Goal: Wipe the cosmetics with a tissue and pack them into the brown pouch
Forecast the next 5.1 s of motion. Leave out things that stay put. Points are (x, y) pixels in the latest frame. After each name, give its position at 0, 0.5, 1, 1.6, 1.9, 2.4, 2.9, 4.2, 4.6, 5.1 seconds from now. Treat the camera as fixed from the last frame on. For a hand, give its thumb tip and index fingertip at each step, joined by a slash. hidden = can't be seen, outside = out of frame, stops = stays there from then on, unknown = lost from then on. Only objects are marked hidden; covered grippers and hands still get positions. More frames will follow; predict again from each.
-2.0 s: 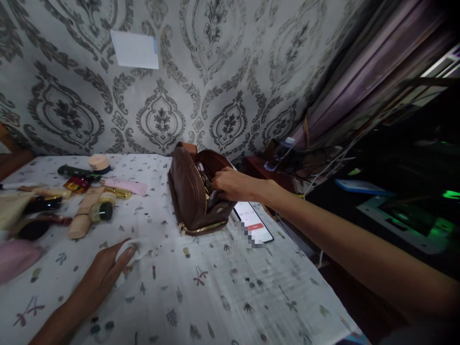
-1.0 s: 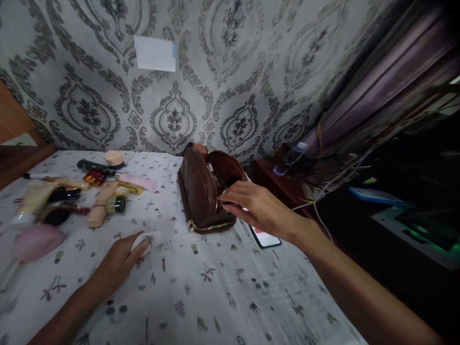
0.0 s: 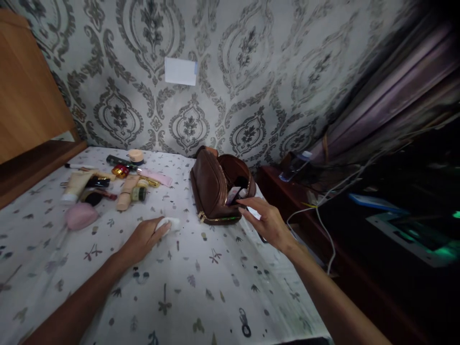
white tissue: (169, 224) (167, 225) (165, 225) (197, 216) (197, 237) (213, 215) (205, 244) stops
pink tube with purple cartoon print: hidden hidden hidden (233, 173) (201, 210) (251, 193) (249, 171) (234, 188) stops
left hand: (170, 223)/(159, 236) (171, 224)/(160, 238) (172, 222)/(161, 237) (200, 218)/(196, 205) (212, 214)/(204, 231) (230, 219)/(225, 220) (217, 245)/(214, 250) (215, 243)/(212, 248) stops
right hand: (242, 207)/(235, 203) (236, 192)/(229, 192) (237, 190)/(234, 192) (250, 177)/(249, 180) (219, 223)/(215, 223) (250, 195)/(257, 183) (256, 170)/(255, 155) (235, 192)/(239, 194) (236, 192)/(239, 195) (234, 193)/(233, 193)

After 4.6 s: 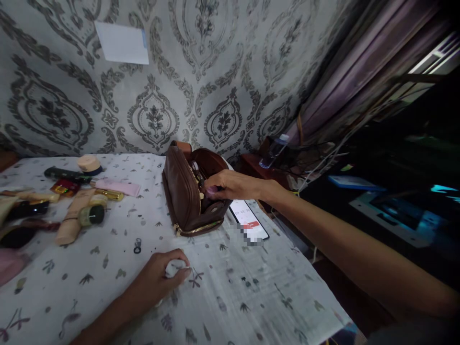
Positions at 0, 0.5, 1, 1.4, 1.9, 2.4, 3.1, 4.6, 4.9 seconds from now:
white tissue: (175, 268) (175, 268) (176, 269) (176, 267) (175, 266) (130, 235) hidden (115, 260) (137, 274)
shiny gold cosmetic tube: (111, 195) (111, 195) (111, 195) (111, 195) (111, 195) (111, 195) hidden (152, 246) (155, 257)
left hand: (190, 267)/(188, 271) (189, 267)/(188, 272) (190, 268)/(188, 274) (189, 268)/(188, 271) (189, 269)/(188, 271) (145, 231)/(147, 231) (119, 196)/(128, 193) (126, 244)/(131, 253) (149, 272)/(140, 265)
right hand: (209, 196)/(214, 200) (209, 196)/(208, 196) (219, 192)/(213, 196) (215, 196)/(211, 200) (224, 221)/(210, 215) (209, 232)/(201, 221) (139, 266)/(137, 266) (137, 278)/(145, 262) (133, 283)/(143, 268)

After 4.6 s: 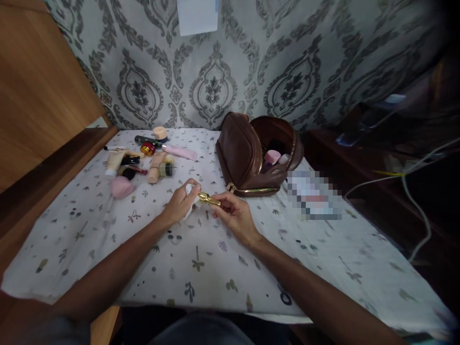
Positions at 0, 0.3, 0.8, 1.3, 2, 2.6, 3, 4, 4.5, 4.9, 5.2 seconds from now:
white tissue: (190, 195) (203, 209) (191, 220) (195, 221) (196, 201) (190, 198) (193, 198) (183, 201) stops
shiny gold cosmetic tube: (208, 199) (211, 208) (205, 216) (206, 217) (200, 195) (203, 210) (204, 217) (208, 203) (208, 202) (210, 205) (207, 201)
left hand: (199, 184)/(198, 194) (214, 208)/(204, 205) (215, 197)/(213, 220) (211, 189)/(217, 214) (218, 202)/(206, 197) (205, 191)/(196, 201) (208, 191)/(193, 202) (202, 189)/(194, 202) (205, 198)/(203, 195) (204, 195)/(198, 200) (205, 201)/(206, 189)
right hand: (208, 206)/(211, 201) (206, 208)/(209, 205) (209, 213)/(207, 211) (215, 203)/(212, 201) (206, 213)/(211, 204) (200, 221)/(204, 217) (204, 222)/(205, 224) (207, 212)/(210, 210) stops

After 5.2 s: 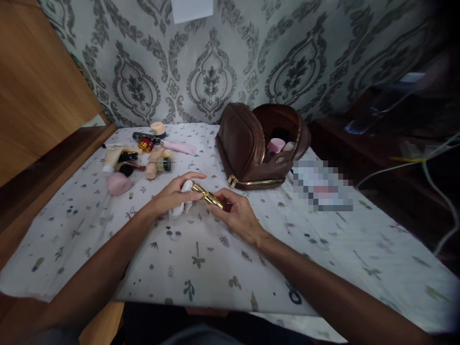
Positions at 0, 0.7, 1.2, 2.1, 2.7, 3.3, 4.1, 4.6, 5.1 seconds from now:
white tissue: (184, 196) (182, 194) (179, 192) (200, 213) (233, 203) (263, 195) hidden hidden hidden
shiny gold cosmetic tube: (208, 196) (204, 193) (206, 197) (213, 221) (203, 217) (362, 135) (289, 149) (275, 156) (270, 157)
left hand: (204, 194)/(206, 182) (201, 191)/(201, 186) (191, 174)/(194, 178) (202, 195)/(204, 203) unknown
right hand: (207, 205)/(211, 206) (205, 202)/(212, 208) (207, 199)/(210, 209) (210, 207)/(204, 222) (204, 232)/(201, 223) (338, 143)/(324, 141) (283, 155)/(280, 147) (278, 154)/(275, 159) (289, 151)/(278, 156)

